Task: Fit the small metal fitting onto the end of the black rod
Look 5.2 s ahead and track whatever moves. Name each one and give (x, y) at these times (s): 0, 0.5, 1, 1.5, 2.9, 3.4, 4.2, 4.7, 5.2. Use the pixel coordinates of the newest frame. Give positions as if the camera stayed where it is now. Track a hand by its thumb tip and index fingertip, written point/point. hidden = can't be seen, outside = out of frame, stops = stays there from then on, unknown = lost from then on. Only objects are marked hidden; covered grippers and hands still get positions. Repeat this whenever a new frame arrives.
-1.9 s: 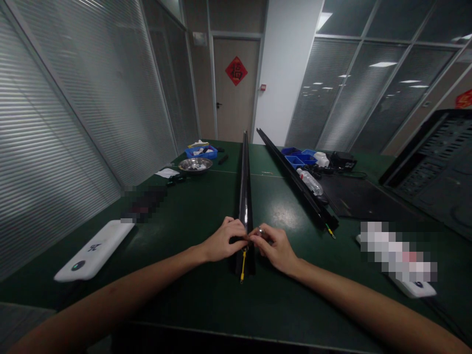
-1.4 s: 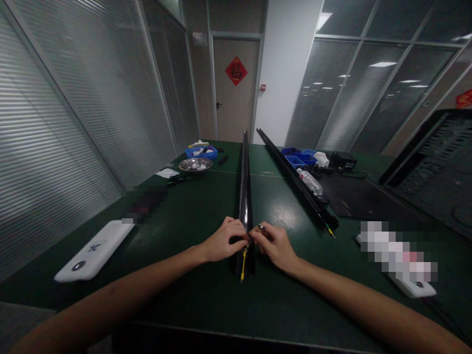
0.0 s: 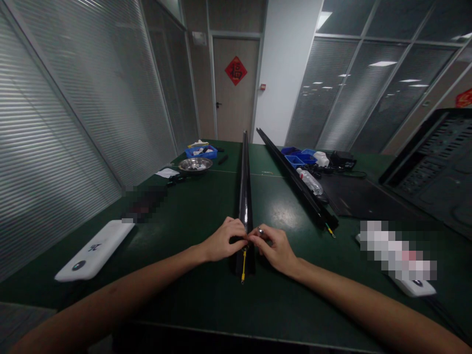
small silver wrench: (258, 232) (259, 229) (259, 224) (258, 223) (261, 223) (262, 226) (259, 233) stops
left hand: (249, 242)/(249, 247) (248, 242)/(248, 246) (249, 238)/(251, 239) (251, 238)/(250, 234) (255, 240)/(253, 243) stops
right hand: (251, 238)/(250, 242) (252, 234)/(251, 239) (255, 230)/(250, 230) (257, 224)/(253, 225) (254, 228)/(259, 235) (256, 229)/(254, 237) (258, 234)/(251, 235) (266, 228)/(256, 224) (266, 227)/(258, 225)

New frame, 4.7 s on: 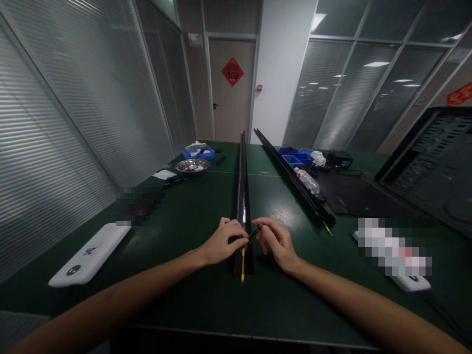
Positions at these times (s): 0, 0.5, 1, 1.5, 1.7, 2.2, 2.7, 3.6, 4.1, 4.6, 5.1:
right hand: (264, 228)/(254, 225) (264, 227)/(255, 225) (252, 233)/(247, 238) stops

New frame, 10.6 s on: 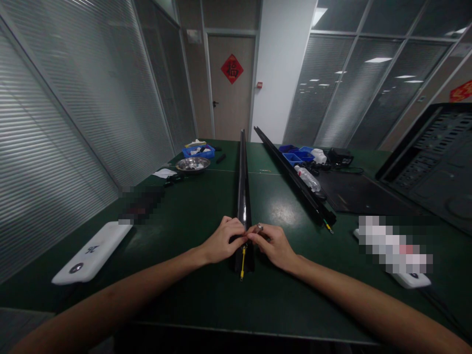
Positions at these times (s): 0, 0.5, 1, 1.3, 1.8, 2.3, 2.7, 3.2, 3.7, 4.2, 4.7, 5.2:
left hand: (249, 237)/(248, 244) (249, 238)/(248, 244) (249, 238)/(248, 244) (248, 238)/(249, 243) (248, 238)/(249, 243) (249, 237)/(248, 243) (249, 238)/(249, 243) (249, 238)/(249, 244) (249, 238)/(248, 244) (249, 238)/(246, 245) (248, 236)/(250, 240) (242, 227)/(248, 229)
right hand: (249, 236)/(247, 239) (249, 234)/(247, 239) (249, 235)/(247, 239) (251, 230)/(246, 235) (251, 231)/(246, 237) (249, 235)/(247, 240) (249, 235)/(247, 239) (249, 236)/(247, 239) (249, 237)/(247, 239) (248, 237)/(245, 240) (252, 233)/(250, 238) (257, 229)/(250, 235)

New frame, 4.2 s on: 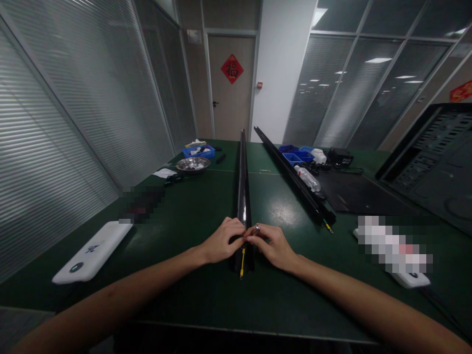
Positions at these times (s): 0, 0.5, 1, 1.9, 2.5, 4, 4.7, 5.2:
left hand: (249, 238)/(246, 244) (248, 236)/(250, 240) (242, 227)/(248, 229) (240, 239)/(248, 242) (242, 240)/(252, 242) (243, 243)/(249, 241) (242, 243)/(249, 242) (242, 243)/(246, 243)
right hand: (248, 237)/(245, 240) (252, 233)/(250, 238) (257, 229)/(250, 235) (252, 230)/(247, 239) (250, 233)/(247, 239) (251, 233)/(247, 237) (249, 238)/(249, 241) (250, 238)/(247, 242)

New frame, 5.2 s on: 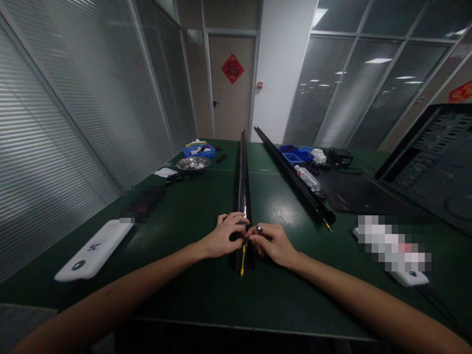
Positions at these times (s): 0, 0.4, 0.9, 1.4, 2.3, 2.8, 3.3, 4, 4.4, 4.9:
left hand: (242, 242)/(247, 242) (242, 242)/(246, 243) (241, 242)/(246, 242) (242, 241)/(246, 243) (242, 241)/(245, 242) (241, 241)/(246, 241) (240, 232)/(247, 239) stops

